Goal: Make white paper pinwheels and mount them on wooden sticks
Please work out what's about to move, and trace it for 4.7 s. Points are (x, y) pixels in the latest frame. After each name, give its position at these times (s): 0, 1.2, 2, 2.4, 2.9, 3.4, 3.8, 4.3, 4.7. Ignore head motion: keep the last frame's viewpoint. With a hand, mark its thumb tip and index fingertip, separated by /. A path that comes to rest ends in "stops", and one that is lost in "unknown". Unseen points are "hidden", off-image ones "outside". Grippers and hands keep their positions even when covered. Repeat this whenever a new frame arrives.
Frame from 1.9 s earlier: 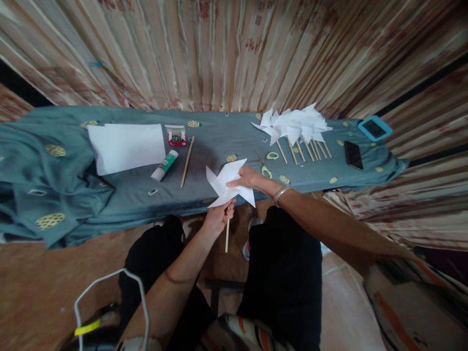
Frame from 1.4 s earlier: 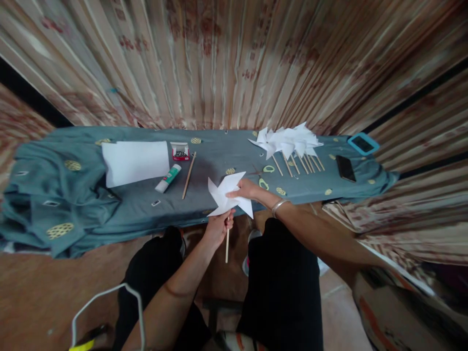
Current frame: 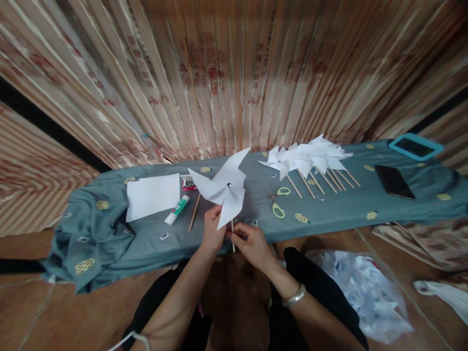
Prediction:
white paper pinwheel on a wooden stick: (228, 186) (237, 178) (247, 181) (241, 176) (244, 178) (235, 173) (241, 178) (236, 181) (240, 177)
left hand: (236, 206)/(234, 210) (240, 218)/(239, 215) (244, 219)/(242, 217) (241, 214)/(238, 210) (243, 216)/(239, 213) (235, 211)/(233, 209) (240, 214)/(237, 212) stops
right hand: (227, 233)/(228, 239) (266, 187)/(269, 173) (265, 183)/(265, 187) (246, 202)/(244, 205) (281, 180)/(276, 185) (247, 212)/(247, 216) (261, 193)/(259, 192) (250, 213)/(245, 217) (275, 193)/(272, 194)

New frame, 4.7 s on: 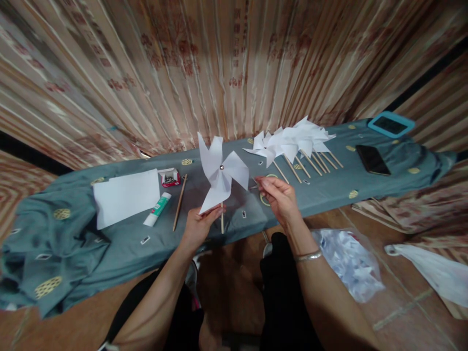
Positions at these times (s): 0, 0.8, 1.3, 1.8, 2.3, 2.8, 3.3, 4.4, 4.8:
white paper pinwheel on a wooden stick: (222, 169) (219, 171) (226, 175) (220, 172) (230, 175) (228, 172) (232, 176) (214, 154) (245, 140)
left hand: (226, 209)/(222, 206) (227, 210)/(226, 210) (230, 215)/(229, 212) (226, 210)/(224, 209) (230, 212)/(229, 211) (228, 210)/(227, 208) (230, 211)/(229, 210) (230, 204)/(229, 195) (220, 205)/(220, 197)
right hand: (260, 183)/(257, 183) (250, 195)/(247, 201) (255, 178)/(253, 179) (241, 212)/(238, 215) (245, 195)/(249, 199) (269, 203)/(267, 217) (257, 189)/(258, 194) (232, 210)/(232, 213) (263, 178)/(263, 180)

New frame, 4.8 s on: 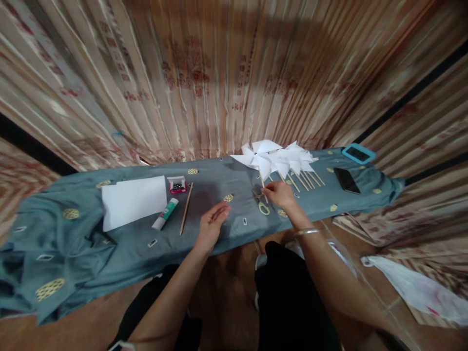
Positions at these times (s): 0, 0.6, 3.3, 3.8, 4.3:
white paper pinwheel on a wooden stick: (257, 158) (264, 164) (259, 167) stops
left hand: (231, 210)/(228, 204) (226, 212)/(224, 206) (191, 221)/(175, 196) (195, 223)/(179, 197) (191, 221)/(180, 197)
right hand: (263, 189)/(263, 192) (274, 187)/(277, 188) (133, 226)/(134, 213) unknown

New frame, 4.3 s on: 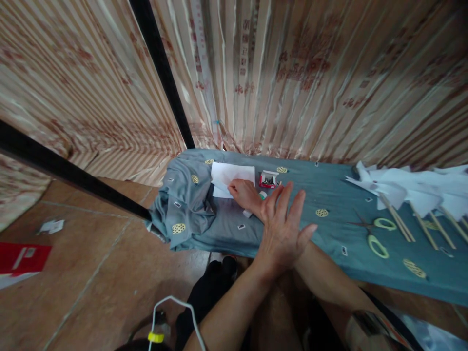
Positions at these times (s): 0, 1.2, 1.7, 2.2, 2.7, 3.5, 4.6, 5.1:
square white paper sheet: (233, 177) (332, 210) (350, 235) (356, 224) (336, 219) (325, 221) (321, 221) (325, 221)
left hand: (312, 223)/(303, 192) (308, 239)/(313, 209) (326, 256)/(337, 249) (321, 238)/(320, 223) (298, 223)/(294, 208) (288, 226)/(286, 214) (321, 250)/(314, 223) (326, 255)/(315, 223)

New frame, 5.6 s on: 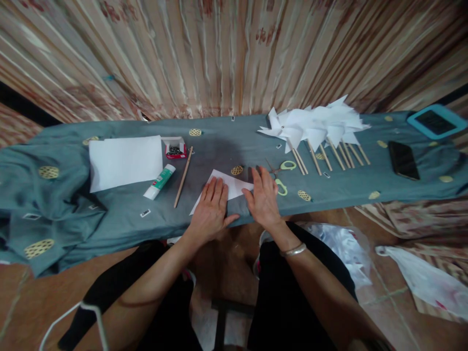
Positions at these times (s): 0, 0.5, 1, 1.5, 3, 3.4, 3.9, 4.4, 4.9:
square white paper sheet: (222, 187) (221, 187) (223, 187) (219, 190) (228, 188) (231, 200) (226, 195) (230, 203) (236, 195)
left hand: (240, 217)/(228, 187) (239, 216)/(241, 193) (232, 220)/(234, 196) (201, 237)/(201, 210) (218, 214)/(224, 202) (219, 201)/(225, 195) (207, 214)/(214, 193) (205, 207)/(219, 206) (217, 203)/(219, 199)
right hand: (245, 188)/(251, 170) (248, 188)/(248, 171) (245, 190)/(245, 174) (244, 191)/(245, 173) (242, 205)/(233, 203) (247, 215)/(237, 217) (244, 211)/(233, 204) (246, 219)/(236, 217) (252, 200)/(250, 192)

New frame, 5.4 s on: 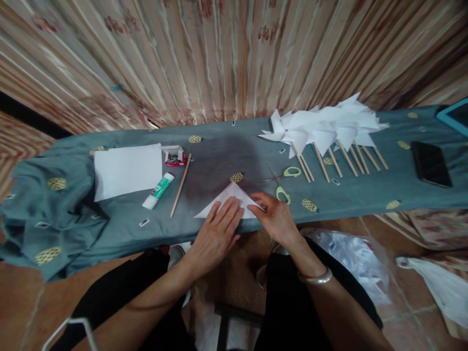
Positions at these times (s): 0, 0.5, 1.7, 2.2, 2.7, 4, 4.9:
left hand: (235, 231)/(245, 211) (241, 235)/(243, 207) (242, 236)/(242, 206) (241, 236)/(242, 206) (240, 234)/(241, 205) (204, 236)/(210, 210) (199, 219)/(191, 195)
right hand: (249, 205)/(248, 197) (249, 203)/(249, 194) (250, 202)/(251, 193) (244, 210)/(250, 192) (248, 211)/(254, 192) (254, 231)/(242, 220) (255, 211)/(250, 196)

